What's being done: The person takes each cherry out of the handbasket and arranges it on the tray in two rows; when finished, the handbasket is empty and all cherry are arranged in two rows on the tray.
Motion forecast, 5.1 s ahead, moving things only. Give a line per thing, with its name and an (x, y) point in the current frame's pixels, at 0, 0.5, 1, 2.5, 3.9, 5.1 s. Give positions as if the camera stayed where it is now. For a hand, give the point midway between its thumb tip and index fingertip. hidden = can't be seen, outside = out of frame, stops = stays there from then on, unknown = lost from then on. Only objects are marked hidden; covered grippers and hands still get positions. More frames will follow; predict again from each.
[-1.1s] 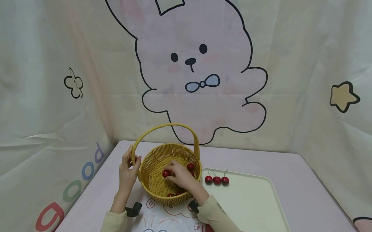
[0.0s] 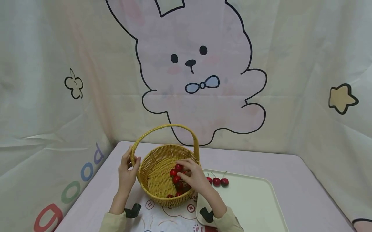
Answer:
red cherry: (179, 168) (191, 169) (206, 170) (233, 178) (233, 183) (232, 183)
right hand: (178, 169) (191, 170) (205, 172) (235, 180) (235, 184) (203, 177)

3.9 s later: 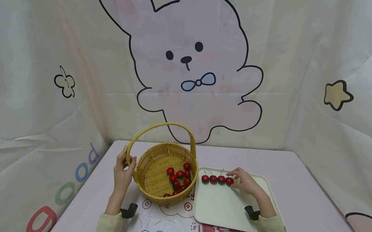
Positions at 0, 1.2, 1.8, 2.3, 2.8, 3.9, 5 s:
red cherry: (170, 171) (170, 171) (170, 171) (170, 171) (170, 171) (170, 168) (181, 165)
right hand: (232, 182) (200, 176) (182, 174) (174, 170) (169, 171) (169, 170) (180, 167)

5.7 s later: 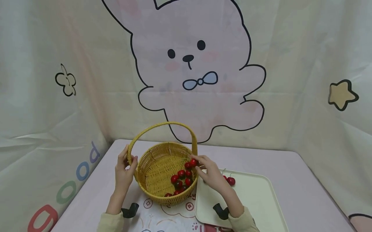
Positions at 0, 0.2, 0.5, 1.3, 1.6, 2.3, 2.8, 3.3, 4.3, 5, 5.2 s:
red cherry: (193, 162) (199, 163) (204, 165) (223, 170) (227, 172) (237, 176) (240, 179) (240, 182) stops
right hand: (196, 163) (201, 165) (206, 167) (225, 172) (229, 174) (239, 180) (242, 182) (242, 185) (242, 184) (236, 173) (230, 174)

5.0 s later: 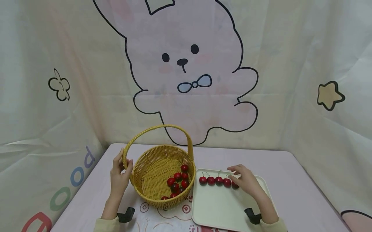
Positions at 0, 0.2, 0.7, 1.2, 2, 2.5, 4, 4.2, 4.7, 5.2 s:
right hand: (231, 174) (226, 174) (213, 178) (198, 178) (180, 171) (179, 169) (182, 167) (181, 169) (179, 169) (178, 169)

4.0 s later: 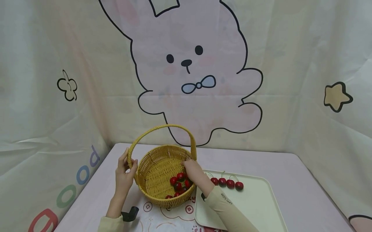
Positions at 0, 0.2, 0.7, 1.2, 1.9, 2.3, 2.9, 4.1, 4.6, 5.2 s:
red cherry: hidden hidden (183, 169) (180, 169) (178, 165) (177, 163) (181, 162) (210, 169) (226, 173) (240, 178)
right hand: (186, 168) (184, 169) (182, 170) (181, 170) (178, 166) (178, 164) (182, 163) (212, 171) (229, 175) (243, 180)

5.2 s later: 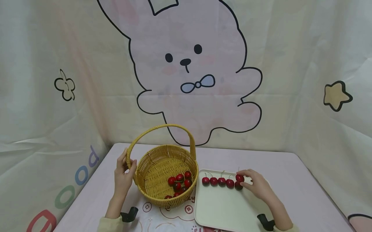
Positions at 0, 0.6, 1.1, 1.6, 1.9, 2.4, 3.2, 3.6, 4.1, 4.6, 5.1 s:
red cherry: (239, 178) (247, 182) (247, 186) stops
right hand: (242, 180) (250, 184) (249, 189) (249, 189) (250, 188) (250, 183) (224, 177) (204, 177) (186, 180) (176, 179) (172, 179)

